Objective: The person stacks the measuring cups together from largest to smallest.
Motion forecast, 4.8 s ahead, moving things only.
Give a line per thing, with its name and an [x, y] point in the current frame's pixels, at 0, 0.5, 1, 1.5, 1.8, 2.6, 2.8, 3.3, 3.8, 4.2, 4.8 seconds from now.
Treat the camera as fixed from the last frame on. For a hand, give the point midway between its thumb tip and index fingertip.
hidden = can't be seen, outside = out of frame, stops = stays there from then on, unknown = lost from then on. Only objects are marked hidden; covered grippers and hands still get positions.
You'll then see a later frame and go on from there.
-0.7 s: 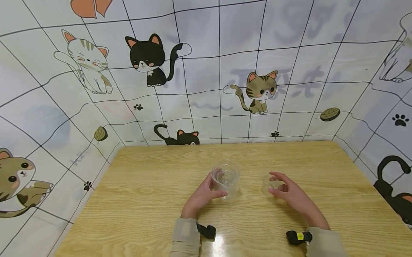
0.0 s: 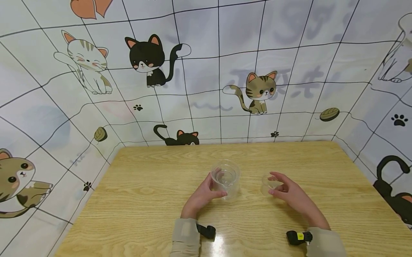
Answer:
small clear plastic measuring cup: [270, 184] [270, 183] [268, 183] [266, 182] [266, 182] [269, 180] [269, 180] [270, 179] [269, 178] [268, 177] [263, 176]
right hand: [272, 181] [270, 181] [271, 180] [269, 179] [268, 179] [271, 179] [271, 179] [272, 178] [272, 177] [270, 176] [266, 174]

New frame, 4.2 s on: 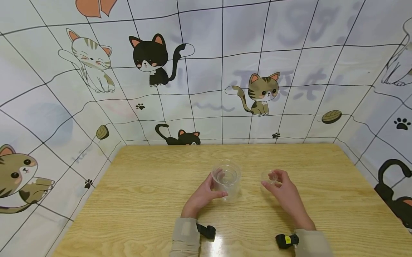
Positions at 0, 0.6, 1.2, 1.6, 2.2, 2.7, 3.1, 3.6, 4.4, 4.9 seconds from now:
small clear plastic measuring cup: [269, 178] [265, 177] [263, 175] [261, 172] [255, 168] [249, 166] [244, 165] [242, 166] [236, 169] [233, 171]
right hand: [271, 177] [267, 175] [265, 172] [264, 169] [256, 165] [250, 162] [245, 163] [242, 165] [237, 168] [235, 170]

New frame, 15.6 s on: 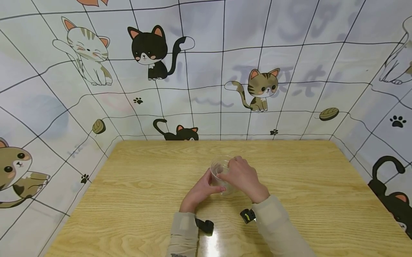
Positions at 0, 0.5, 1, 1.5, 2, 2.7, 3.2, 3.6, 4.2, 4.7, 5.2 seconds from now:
right hand: [226, 175] [226, 176] [227, 176] [226, 176] [226, 175] [225, 169] [224, 163] [226, 158] [232, 162] [232, 166] [232, 166]

